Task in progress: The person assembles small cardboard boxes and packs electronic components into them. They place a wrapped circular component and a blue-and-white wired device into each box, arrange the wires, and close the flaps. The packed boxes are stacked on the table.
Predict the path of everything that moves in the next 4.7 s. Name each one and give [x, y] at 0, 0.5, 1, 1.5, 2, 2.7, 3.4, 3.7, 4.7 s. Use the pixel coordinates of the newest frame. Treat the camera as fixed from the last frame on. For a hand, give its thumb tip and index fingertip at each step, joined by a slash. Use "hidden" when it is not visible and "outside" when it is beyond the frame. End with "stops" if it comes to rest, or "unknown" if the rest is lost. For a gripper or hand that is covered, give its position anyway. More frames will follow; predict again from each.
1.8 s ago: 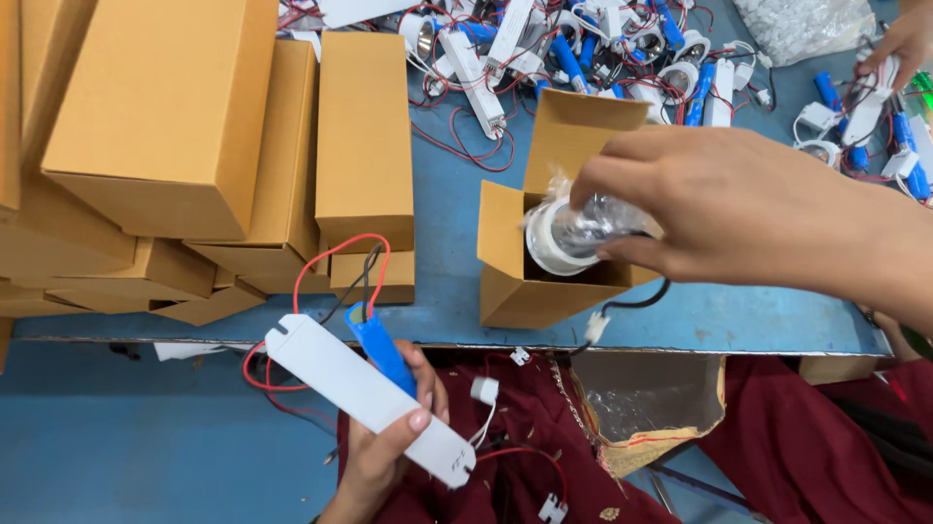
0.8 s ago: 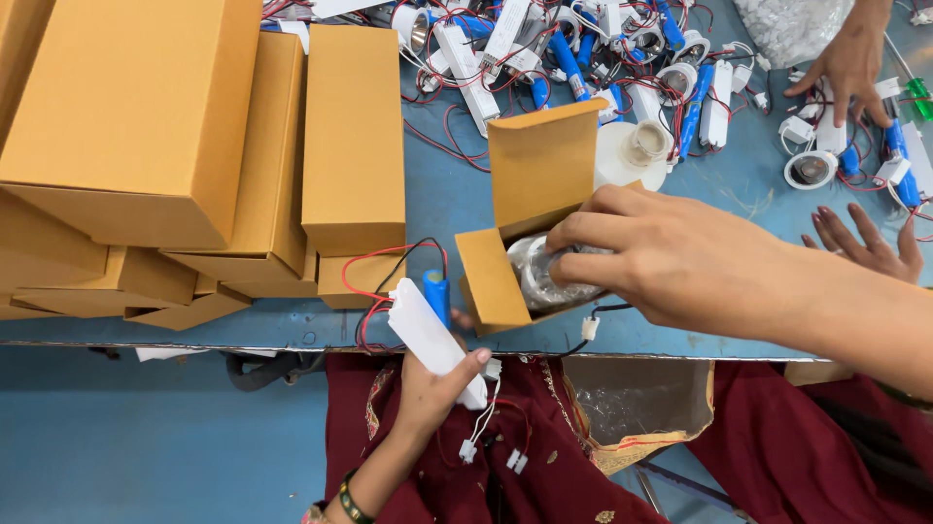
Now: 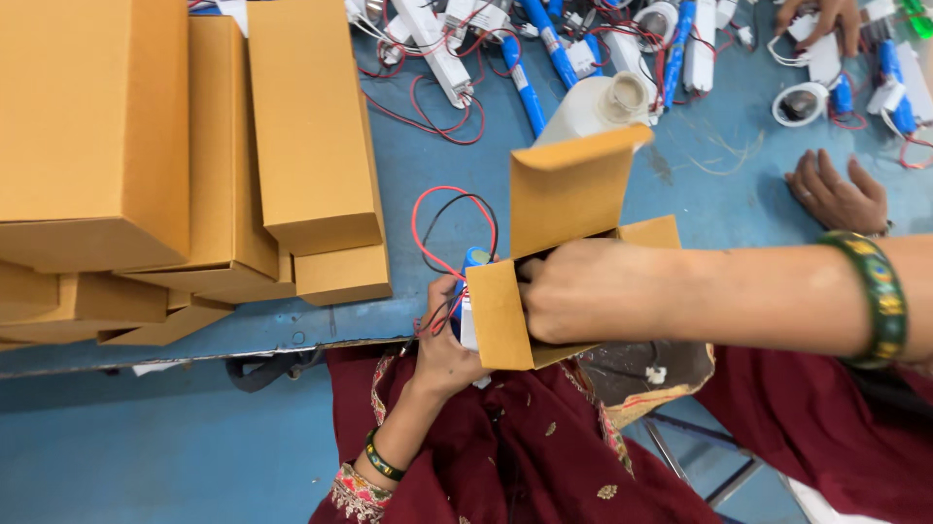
open cardboard box: [571, 277] [592, 284] [595, 293] [583, 297] [605, 273] [562, 270] [564, 290] stops
wired white driver with blue battery: [469, 294] [489, 306] [488, 313] [480, 314] [497, 307] [460, 301] [321, 434] [351, 425] [660, 272]
left hand: [517, 337]/[470, 281] [533, 346]/[480, 281] [534, 352]/[480, 285] [521, 349]/[466, 289] [534, 353]/[488, 276] [510, 341]/[475, 282] [381, 413]/[302, 361] [457, 497]/[345, 347] [346, 364]/[342, 360]
right hand: [565, 315]/[553, 302] [527, 324]/[512, 315] [515, 337]/[501, 328] [503, 346]/[490, 336] [519, 341]/[508, 331] [613, 346]/[564, 293] [605, 435]/[603, 370] [493, 467]/[466, 399] [871, 266]/[839, 226]

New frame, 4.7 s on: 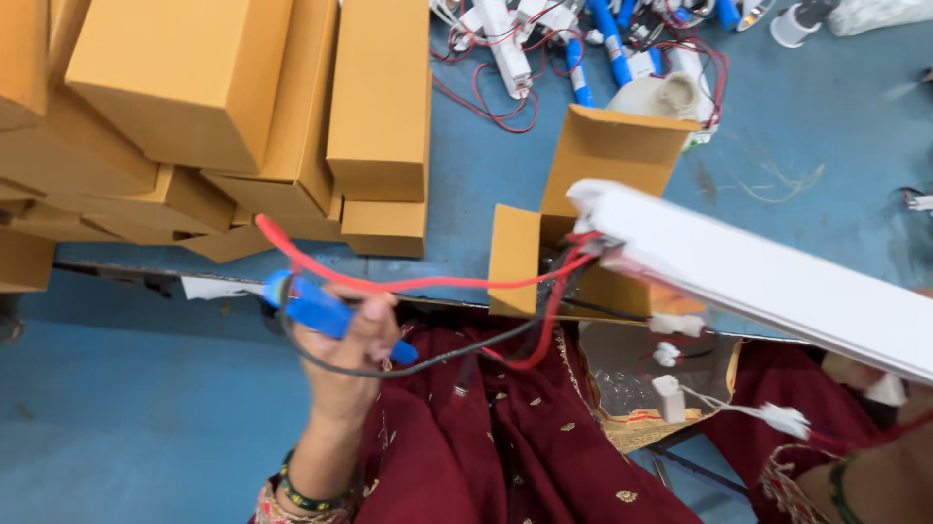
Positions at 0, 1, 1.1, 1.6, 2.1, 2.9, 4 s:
wired white driver with blue battery: [685, 269] outside outside [636, 256] [631, 249] [656, 177] [672, 173]
left hand: [372, 305]/[369, 302] [342, 193]/[346, 167] [324, 153]/[346, 115] [251, 76]/outside outside/[346, 0] [609, 134]/[614, 84] [748, 237]/[704, 162]
right hand: [914, 302]/[886, 260] [905, 319]/outside [876, 308]/outside [699, 337]/[752, 329] [703, 329]/[746, 314] [673, 294]/[718, 281] [666, 390]/[768, 136]

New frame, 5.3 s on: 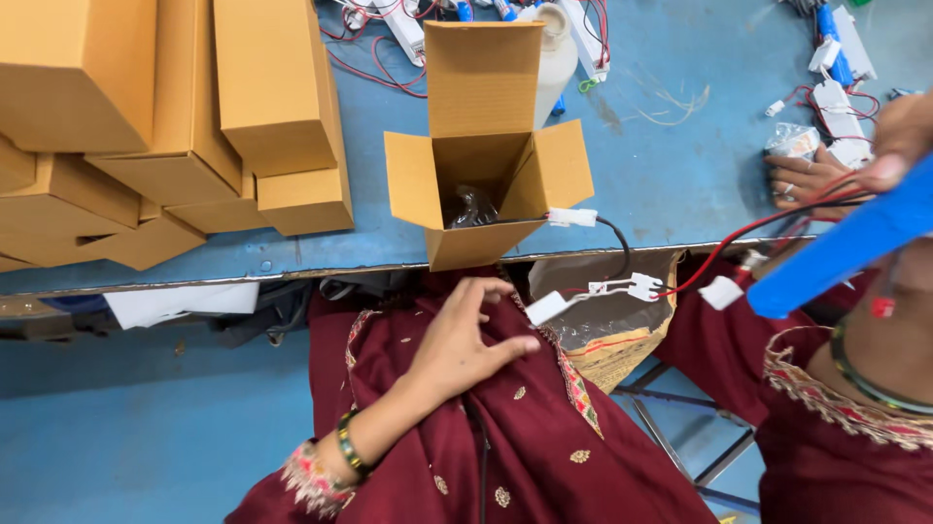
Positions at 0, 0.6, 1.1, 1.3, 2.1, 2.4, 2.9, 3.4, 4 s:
wired white driver with blue battery: [853, 240] [869, 233] [699, 162] [649, 162] [619, 171] [612, 176] [625, 169] [630, 170] [681, 133]
left hand: [540, 348]/[516, 292] [563, 319]/[557, 287] [558, 311]/[549, 264] [595, 242]/[597, 195] [597, 260]/[577, 245] [579, 250]/[557, 241] [564, 245]/[559, 204] [587, 258]/[554, 219] [574, 281]/[565, 222]
right hand: [794, 200]/[821, 153] [843, 209]/[851, 171] [643, 228]/[649, 193] [616, 216]/[618, 184] [669, 228]/[615, 211] [681, 225]/[594, 202] [605, 268]/[581, 200] [611, 274]/[581, 225] [659, 209]/[627, 176]

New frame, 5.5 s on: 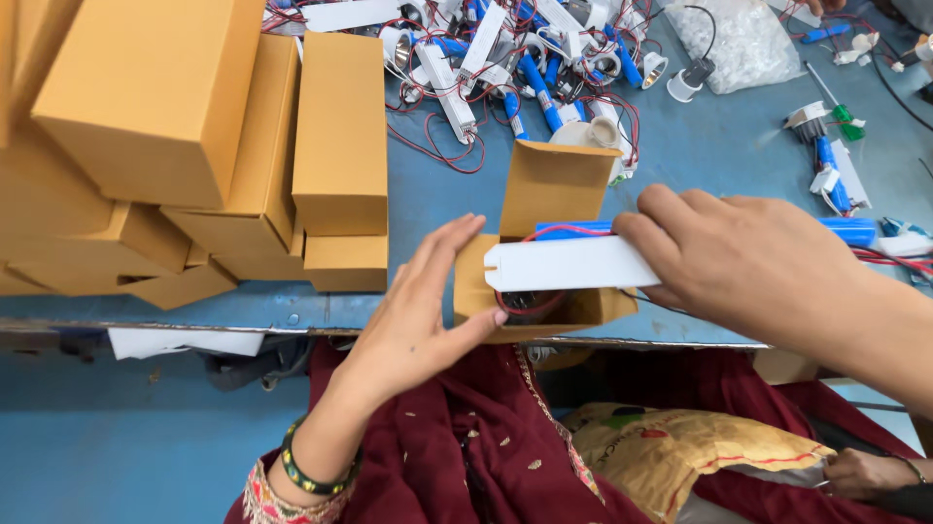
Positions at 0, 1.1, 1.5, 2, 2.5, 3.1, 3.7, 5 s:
open cardboard box: [547, 269] [538, 243] [532, 249] [552, 262] stops
wired white driver with blue battery: [620, 255] [640, 260] [598, 224] [586, 210] [551, 204] [525, 272] [506, 285] [523, 293]
left hand: [498, 318]/[473, 216] [517, 344]/[492, 229] [510, 323]/[486, 218] [595, 226]/[598, 174] [565, 219]/[517, 208] [505, 278]/[503, 238] [506, 251]/[512, 244] [500, 347]/[512, 222]
right hand: [654, 287]/[641, 224] [585, 292]/[548, 256] [539, 278]/[527, 261] [530, 274]/[529, 259] [521, 282]/[507, 270] [610, 289]/[553, 256] [520, 323]/[504, 297] [683, 260]/[698, 222]

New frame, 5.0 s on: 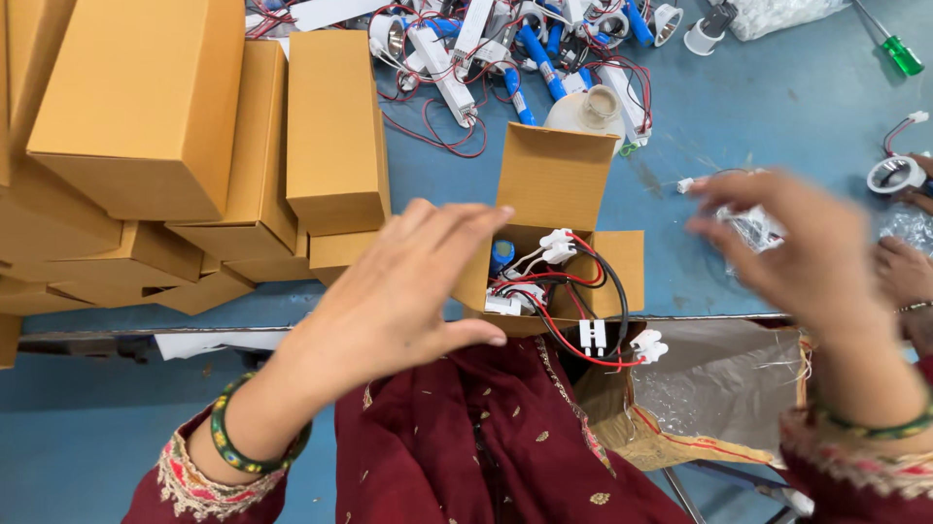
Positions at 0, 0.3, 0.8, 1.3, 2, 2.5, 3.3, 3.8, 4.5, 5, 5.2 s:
wired white driver with blue battery: [518, 279] [518, 279] [535, 277] [534, 266] [538, 229] [531, 238] [530, 240] [529, 242] [528, 245] stops
left hand: [499, 335]/[501, 208] [547, 345]/[566, 221] [519, 271]/[528, 246] [529, 303]/[533, 288] [593, 285]/[593, 259] [593, 292]/[595, 268] [597, 310]/[592, 278] [599, 314]/[592, 285] [598, 324]/[592, 304] [608, 330]/[600, 310] [609, 330]/[601, 310]
right hand: [694, 231]/[707, 189] [599, 356]/[671, 273] [622, 310]/[636, 280] [613, 315]/[618, 308] [648, 266]/[651, 259] [655, 265]/[657, 259] [644, 300]/[644, 291] [644, 303]/[643, 294] [637, 321]/[636, 307] stops

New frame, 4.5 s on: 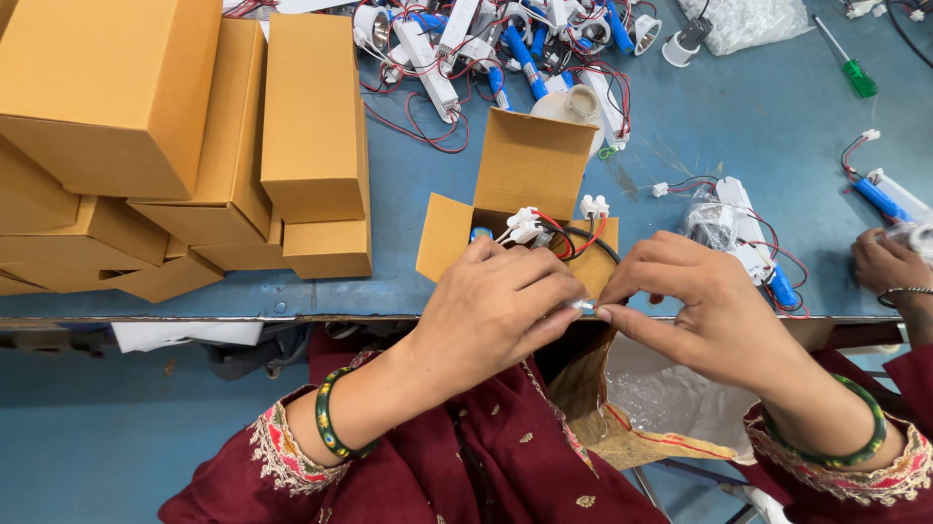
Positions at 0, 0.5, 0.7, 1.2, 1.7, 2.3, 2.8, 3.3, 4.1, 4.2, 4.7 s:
left hand: [574, 318]/[569, 298] [583, 324]/[576, 304] [584, 324]/[577, 304] [587, 324]/[578, 307] [582, 316]/[575, 295] [587, 318]/[578, 298] [588, 311]/[578, 294] [579, 304]/[576, 279] [578, 310]/[573, 287] [578, 307]/[572, 284] [567, 298]/[567, 278]
right hand: [612, 316]/[611, 303] [615, 318]/[615, 305] [616, 319]/[617, 306] [618, 319]/[625, 307] [623, 307]/[613, 297] [625, 310]/[624, 291] [615, 304]/[621, 285] [623, 307]/[611, 276] [611, 312]/[610, 293] stops

